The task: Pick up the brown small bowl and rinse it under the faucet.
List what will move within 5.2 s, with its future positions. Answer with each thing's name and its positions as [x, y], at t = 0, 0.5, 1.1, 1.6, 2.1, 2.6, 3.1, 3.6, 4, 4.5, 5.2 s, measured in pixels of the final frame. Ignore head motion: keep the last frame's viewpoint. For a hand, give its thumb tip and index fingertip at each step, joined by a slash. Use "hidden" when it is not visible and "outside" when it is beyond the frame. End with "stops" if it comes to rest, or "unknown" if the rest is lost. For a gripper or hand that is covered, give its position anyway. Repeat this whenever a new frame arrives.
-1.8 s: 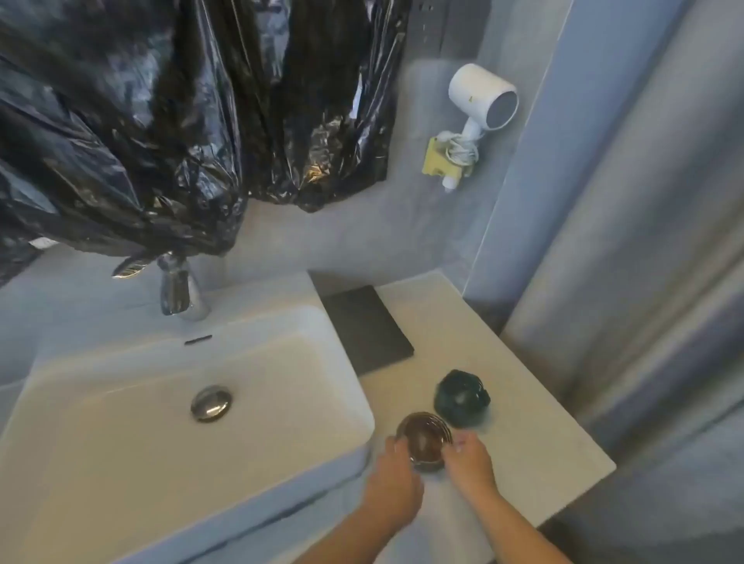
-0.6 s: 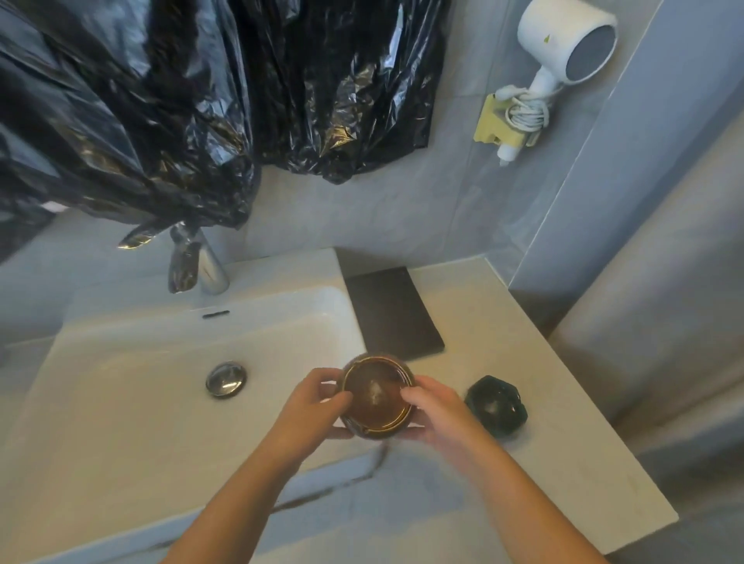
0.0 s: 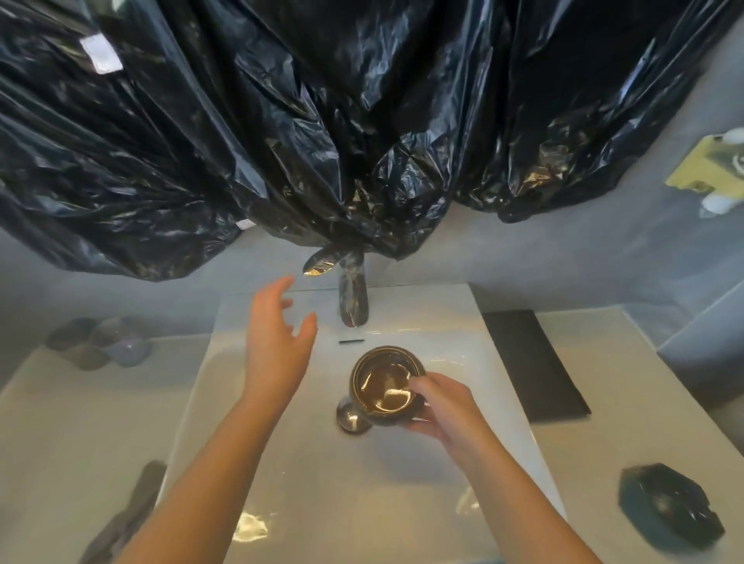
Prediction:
small brown bowl: [387, 385] [372, 360] [369, 355] [367, 357] [355, 368] [354, 364] [317, 382] [334, 391] [349, 381] [352, 375] [364, 372]
chrome faucet handle: [325, 259] [325, 263] [334, 250] [337, 245] [330, 249] stops
left hand: [310, 309]/[291, 275] [320, 270]/[325, 254] [321, 257]/[331, 242] [316, 263]/[322, 241] [360, 430]/[366, 373] [348, 404]/[353, 386] [315, 417]/[318, 409] [355, 413]/[351, 405] [351, 386]/[358, 383] [321, 354]/[352, 353] [370, 351]/[369, 355]
right hand: [406, 381]/[400, 379] [391, 356]/[385, 354] [386, 349]/[382, 349] [385, 352]/[380, 351] [374, 368]/[364, 366] [371, 366]/[362, 356] [353, 372]/[349, 377] [347, 372]/[335, 364] [356, 364]/[343, 362] [361, 352]/[353, 340] [375, 357]/[362, 355]

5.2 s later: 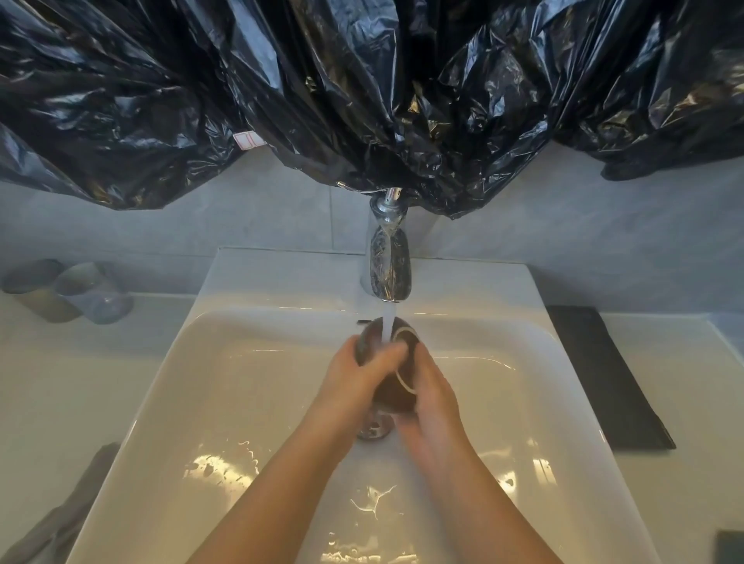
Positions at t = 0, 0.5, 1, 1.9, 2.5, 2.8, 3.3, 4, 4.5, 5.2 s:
small brown bowl: [389, 364] [380, 377] [376, 372] [382, 373] [371, 370] [375, 369] [390, 377] [390, 375] [385, 371] [371, 381]
left hand: [404, 337]/[399, 342] [379, 345]/[370, 338] [346, 324]/[357, 329] [373, 350]/[396, 377] [378, 361]/[392, 406] [378, 358]/[390, 399] [410, 422]/[401, 356] [384, 410]/[368, 415] [412, 411]/[397, 410] [400, 375]/[399, 393]
right hand: [405, 345]/[387, 341] [415, 344]/[387, 353] [405, 348]/[378, 337] [374, 355]/[370, 332] [389, 338]/[360, 364] [391, 340]/[364, 364] [414, 340]/[373, 352] [420, 347]/[376, 349] [419, 348]/[366, 354] [412, 348]/[368, 355]

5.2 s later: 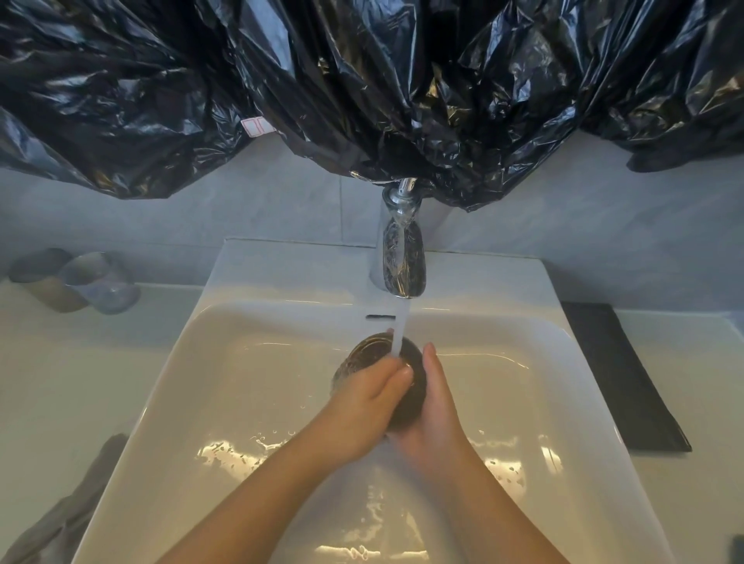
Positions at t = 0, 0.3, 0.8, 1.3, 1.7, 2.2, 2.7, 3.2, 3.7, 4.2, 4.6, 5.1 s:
small brown bowl: [381, 378] [384, 384] [393, 378] [391, 375] [390, 378] [387, 399] [381, 399] [368, 383] [377, 383] [376, 386] [369, 375] [372, 378]
left hand: [412, 373]/[410, 391] [405, 368]/[406, 385] [368, 344]/[370, 346] [352, 345]/[355, 356] [357, 360]/[376, 336] [354, 377]/[362, 364] [375, 363]/[381, 362] [344, 348]/[384, 348] [347, 343]/[399, 351] [347, 340]/[400, 354] [342, 334]/[383, 335] [362, 340]/[401, 354]
right hand: [423, 345]/[378, 351] [415, 347]/[374, 347] [425, 337]/[374, 347] [395, 362]/[403, 337] [406, 367]/[410, 337] [404, 376]/[396, 349] [401, 371]/[389, 342] [389, 359]/[381, 323] [361, 398]/[354, 378] [375, 416]/[390, 422] [364, 418]/[365, 417] [367, 422]/[387, 425]

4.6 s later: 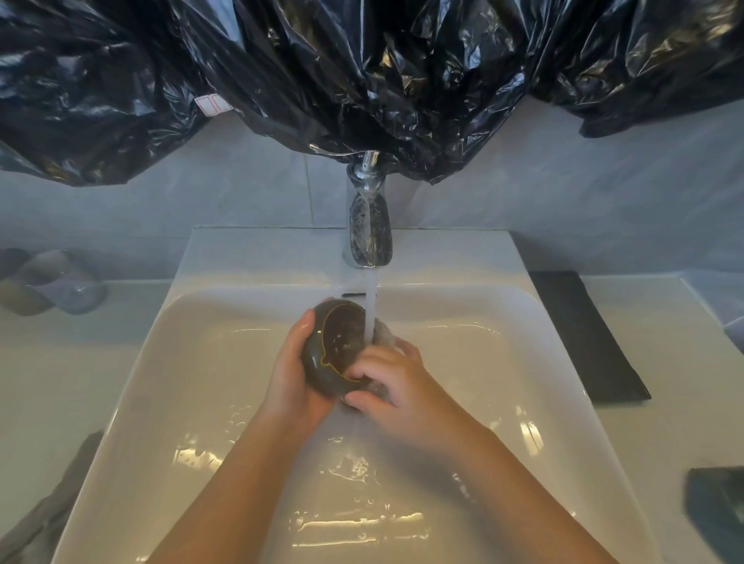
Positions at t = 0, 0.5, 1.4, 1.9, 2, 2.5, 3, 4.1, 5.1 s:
small brown bowl: [345, 349] [348, 352] [378, 350] [376, 351] [377, 344] [370, 336] [359, 345] [373, 335] [377, 342]
left hand: [316, 311]/[357, 310] [336, 315]/[376, 328] [364, 385]/[380, 365] [372, 381]/[355, 381] [388, 375]/[375, 373] [401, 368]/[384, 368] [373, 326]/[387, 339] [376, 315]/[397, 324] [381, 325]/[384, 322]
right hand: [344, 391]/[344, 389] [345, 393]/[366, 395] [402, 334]/[394, 302] [397, 326]/[377, 322] [391, 324]/[372, 321] [402, 321]/[359, 323] [366, 309]/[343, 323] [376, 305]/[351, 320] [374, 325]/[353, 332]

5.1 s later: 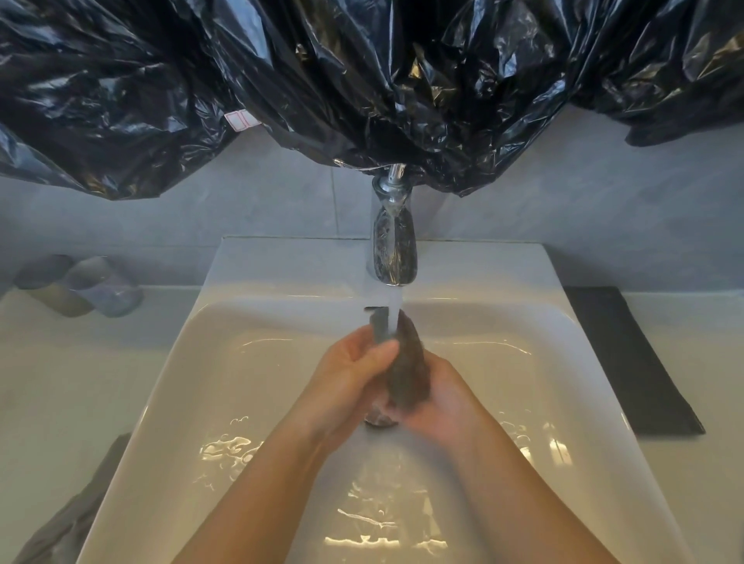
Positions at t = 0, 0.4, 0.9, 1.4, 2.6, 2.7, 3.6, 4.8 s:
small brown bowl: [399, 359] [384, 351] [388, 348] [375, 367] [352, 366] [368, 367] [391, 367] [378, 378]
left hand: [403, 343]/[407, 340] [367, 296]/[353, 301] [393, 330]/[369, 291] [376, 322]/[400, 339] [325, 361]/[330, 341] [339, 353]/[346, 338] [398, 417]/[401, 415] [328, 440]/[366, 396]
right hand: [396, 340]/[375, 347] [415, 328]/[375, 329] [416, 327]/[385, 314] [377, 343]/[368, 377] [382, 342]/[372, 349] [381, 343]/[368, 341] [405, 338]/[397, 334] [399, 337]/[381, 352]

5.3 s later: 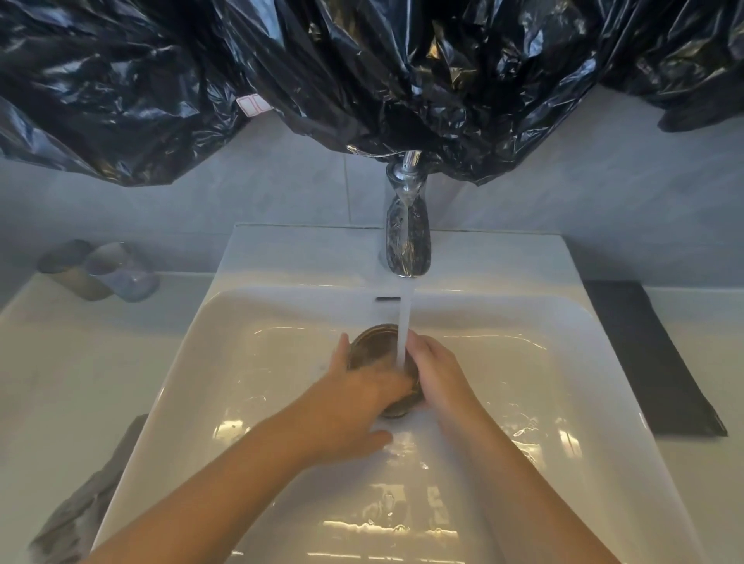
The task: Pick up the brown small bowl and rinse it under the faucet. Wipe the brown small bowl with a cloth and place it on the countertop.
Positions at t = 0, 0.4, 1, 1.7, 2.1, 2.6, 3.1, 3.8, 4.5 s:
small brown bowl: [385, 371] [388, 369] [391, 369] [384, 351] [365, 346] [365, 354] [366, 358] [334, 370] [303, 413]
chrome faucet handle: [377, 151] [377, 151] [380, 153] [361, 168] stops
left hand: [385, 421]/[421, 374] [375, 417]/[415, 393] [354, 230]/[377, 193] [357, 366]/[355, 331] [323, 361]/[337, 324] [341, 362]/[341, 333] [333, 375]/[347, 334] [159, 364]/[174, 361] [112, 504]/[136, 474]
right hand: [407, 333]/[392, 346] [414, 334]/[399, 345] [415, 327]/[396, 335] [400, 326]/[392, 315] [385, 371]/[379, 325] [376, 364]/[380, 314] [389, 369]/[369, 319] [364, 347]/[342, 347] [325, 391]/[314, 379]

